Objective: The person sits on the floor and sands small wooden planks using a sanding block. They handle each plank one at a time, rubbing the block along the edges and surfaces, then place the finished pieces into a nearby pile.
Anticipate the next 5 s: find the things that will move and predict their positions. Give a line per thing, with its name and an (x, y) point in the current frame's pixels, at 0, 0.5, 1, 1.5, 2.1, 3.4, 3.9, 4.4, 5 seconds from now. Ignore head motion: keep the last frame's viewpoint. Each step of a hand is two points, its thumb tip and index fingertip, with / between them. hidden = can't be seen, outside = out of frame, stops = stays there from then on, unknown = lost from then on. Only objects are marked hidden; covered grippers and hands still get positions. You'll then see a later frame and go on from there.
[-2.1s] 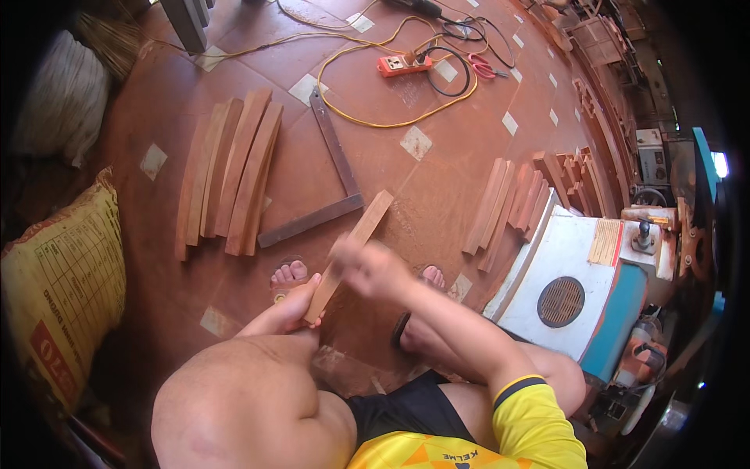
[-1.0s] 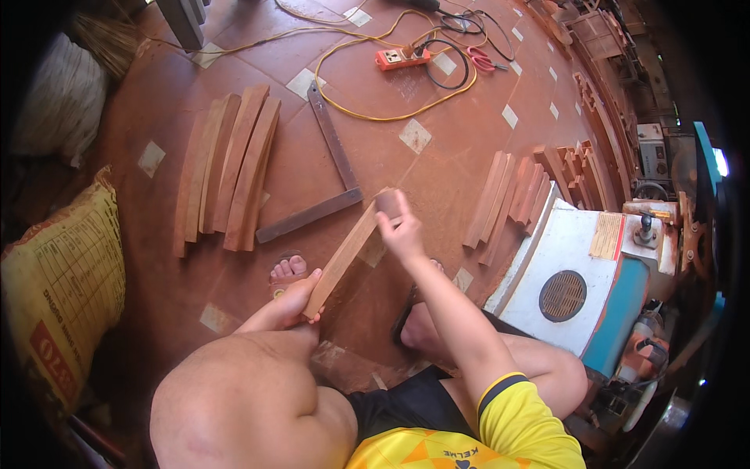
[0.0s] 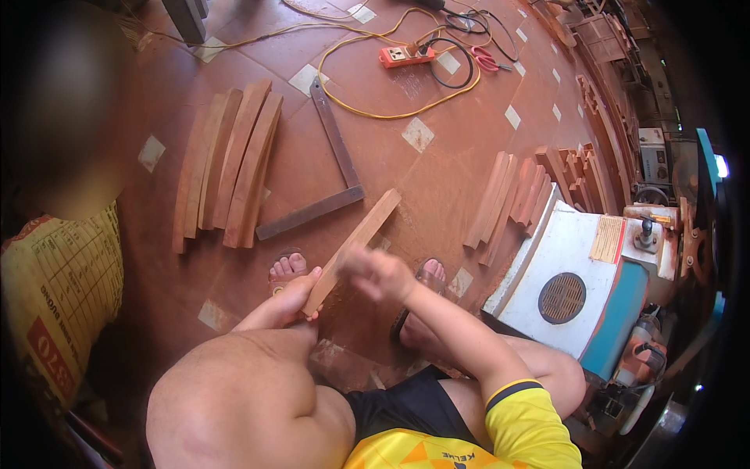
light wooden plank: (350, 250) (354, 250) (352, 253) (352, 252) (354, 253) (353, 255) (366, 223) (332, 188) (336, 186)
brown sanding block: (356, 265) (397, 212) (390, 216) (346, 280) (400, 211) (385, 225) (440, 198) (433, 202) (475, 166)
left hand: (316, 267)/(327, 291) (320, 265)/(329, 289) (318, 268)/(328, 292) (316, 270)/(328, 290) (321, 271)/(332, 292) (321, 271)/(331, 294) (332, 278)/(315, 263) (310, 239)/(291, 230) (311, 230)/(293, 216)
right hand: (354, 279)/(351, 246) (387, 220)/(403, 198) (378, 232)/(390, 205) (352, 288)/(345, 258) (388, 222)/(398, 208) (375, 234)/(391, 208) (430, 202)/(449, 185) (423, 206)/(441, 188) (466, 171)/(484, 148)

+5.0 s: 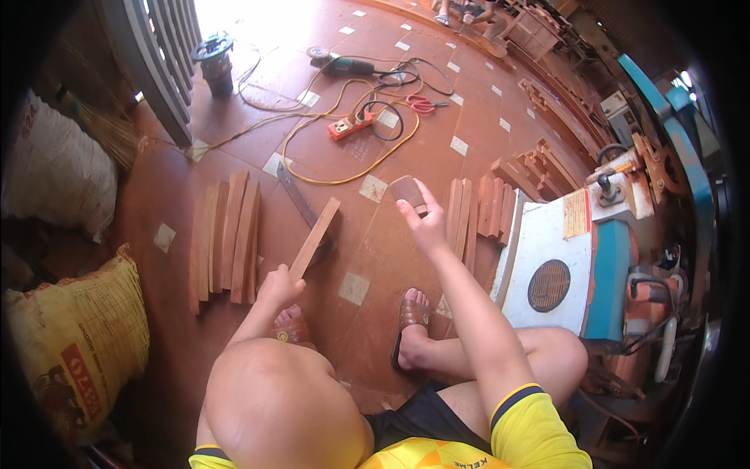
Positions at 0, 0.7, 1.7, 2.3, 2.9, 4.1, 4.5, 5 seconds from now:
light wooden plank: (312, 244) (482, 183) (428, 225) (394, 205) (412, 205) (343, 193) (346, 206) (346, 246)
brown sanding block: (408, 195) (586, 167) (585, 179) (592, 162) (599, 173) (533, 127) (488, 130) (379, 144)
left hand: (299, 282)/(284, 275) (353, 233)/(342, 201) (326, 259)/(345, 229) (300, 257)/(316, 231) (305, 251)/(319, 230) (268, 248)/(286, 228) (283, 259)/(304, 236) (312, 264)/(324, 235)
right hand: (398, 201)/(413, 178) (596, 173)/(569, 157) (593, 206)/(550, 163) (610, 188)/(557, 147) (618, 199)/(566, 156) (550, 193)/(496, 122) (475, 200)/(485, 131) (389, 210)/(412, 151)

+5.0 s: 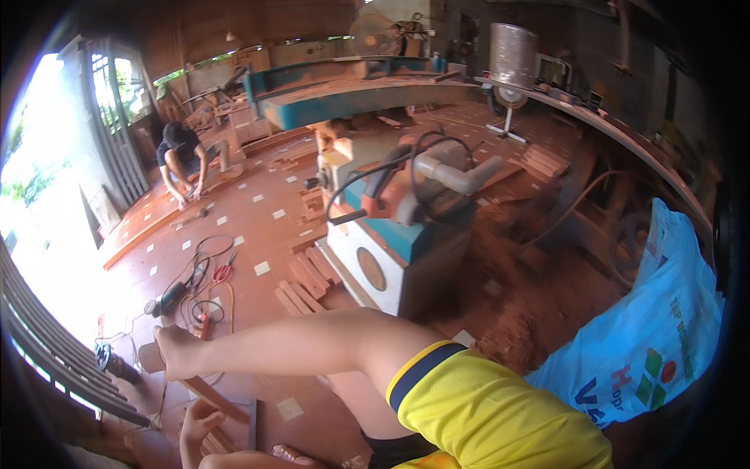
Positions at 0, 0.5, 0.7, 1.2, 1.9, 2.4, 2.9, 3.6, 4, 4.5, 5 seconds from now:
light wooden plank: (209, 396) (223, 423) (215, 405) (223, 409) (208, 406) stops
brown sanding block: (151, 356) (189, 392) (203, 379) (197, 364) (202, 394) (201, 401) (202, 409) (199, 405) (198, 406) (197, 400) (195, 399)
left hand: (224, 419)/(218, 401) (221, 401)/(215, 395) (226, 408)/(223, 401) (228, 406)/(223, 399) (220, 401)/(214, 391) (219, 405)/(212, 394) (221, 406)/(211, 396) (220, 405)/(210, 391) (224, 407)/(213, 393) (223, 404)/(211, 389) (220, 399)/(209, 389)
right hand: (175, 372)/(165, 345) (195, 407)/(194, 383) (204, 392)/(206, 374) (199, 374)/(195, 356) (210, 400)/(185, 380) (211, 407)/(184, 391) (213, 413)/(184, 398) (205, 405)/(179, 387) (211, 413)/(182, 396) (206, 406)/(181, 386) (207, 409)/(183, 388)

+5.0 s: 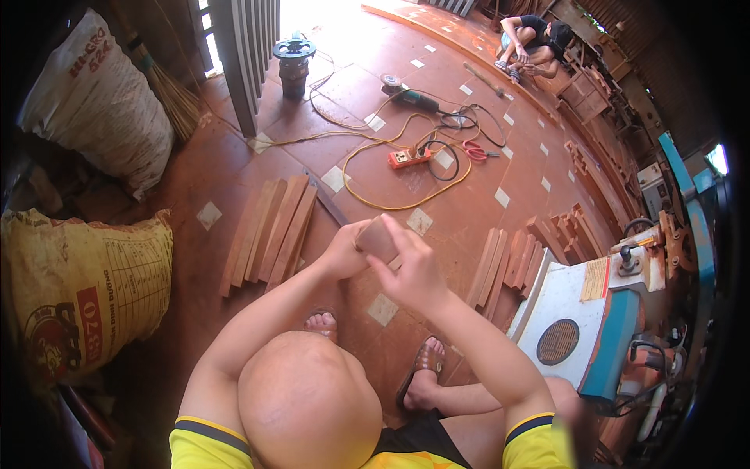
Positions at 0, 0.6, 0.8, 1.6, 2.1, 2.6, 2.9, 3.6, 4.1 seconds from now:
light wooden plank: (360, 240) (374, 251) (368, 246) (364, 243) (364, 242) (362, 238) (357, 238) (355, 226) (359, 236)
brown sanding block: (379, 240) (405, 240) (387, 257) (391, 239) (395, 237) (393, 232) (379, 232) (369, 249) (385, 233)
left hand: (380, 255)/(387, 237) (388, 260)/(383, 242) (386, 261)/(386, 243) (379, 255)/(382, 234) (377, 253)/(375, 236) (371, 246)/(372, 230) (378, 242)/(375, 224) (372, 240)/(364, 222) (378, 253)/(372, 230)
right hand: (370, 262)/(384, 216) (397, 256)/(419, 214) (382, 279)/(396, 228) (384, 266)/(396, 216) (383, 261)/(402, 214) (374, 258)/(396, 213) (367, 255)/(391, 211) (357, 263)/(388, 216) (368, 244)/(404, 205)

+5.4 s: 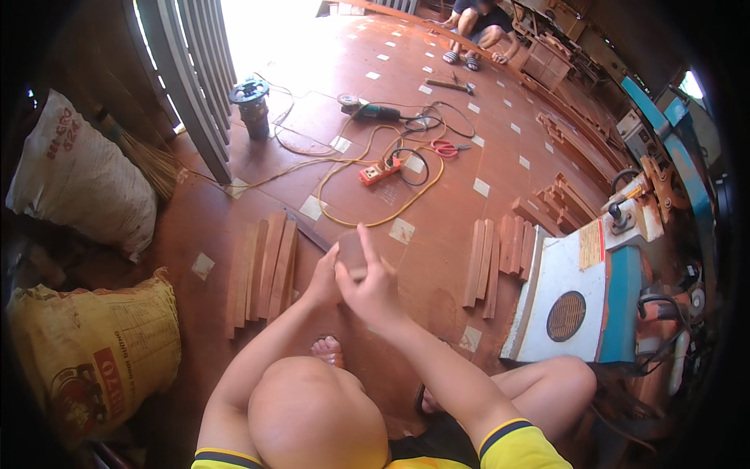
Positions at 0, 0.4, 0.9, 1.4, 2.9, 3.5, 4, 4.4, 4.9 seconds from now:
brown sanding block: (354, 253) (339, 286) (366, 264) (360, 260) (352, 275) (382, 250) (356, 276) (360, 272) (355, 275)
left hand: (358, 259)/(354, 253) (348, 256)/(345, 244) (358, 273)/(351, 257) (354, 273)/(352, 257) (349, 275)/(350, 256) (360, 275)/(352, 247) (359, 279)/(354, 264) (355, 272)/(349, 259) (355, 272)/(349, 258)
right hand: (337, 267)/(361, 222) (330, 303)/(341, 254) (358, 284)/(370, 237) (358, 284)/(359, 238) (352, 293)/(354, 245) (368, 269)/(386, 226) (355, 292)/(359, 247) (357, 289)/(370, 241) (353, 293)/(360, 245)

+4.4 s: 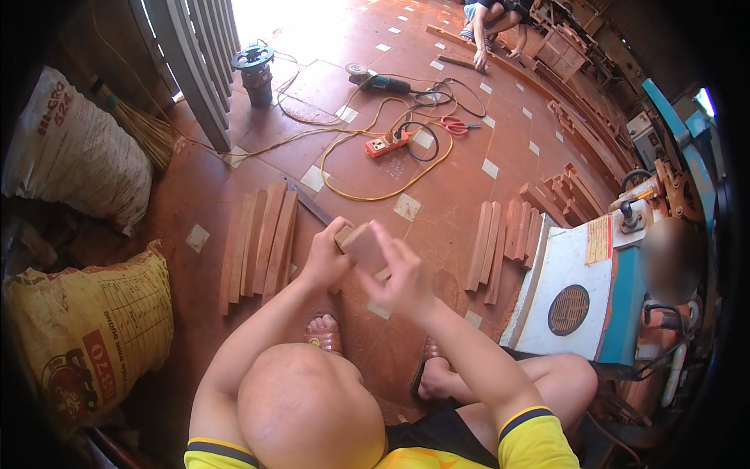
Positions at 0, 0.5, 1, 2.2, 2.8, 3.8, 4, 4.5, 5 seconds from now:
light wooden plank: (342, 237) (342, 237) (342, 235) (340, 239) (340, 235) (334, 241) (337, 245) (334, 233) (331, 283)
brown sanding block: (366, 250) (360, 253) (357, 254) (367, 238) (359, 249) (351, 256) (364, 240) (346, 254) (344, 252)
left hand: (359, 248)/(353, 234) (359, 249)/(353, 234) (357, 247)/(352, 233) (357, 244)/(350, 230) (356, 246)/(348, 234) (353, 248)/(349, 236) (353, 252)/(349, 238) (358, 242)/(347, 233) (343, 248)/(343, 238)
right hand: (361, 268)/(378, 217) (357, 272)/(368, 220) (355, 273)/(363, 221) (357, 263)/(373, 212) (354, 271)/(369, 220) (350, 265)/(369, 217) (353, 266)/(372, 217) (340, 273)/(357, 223) (343, 273)/(348, 220)

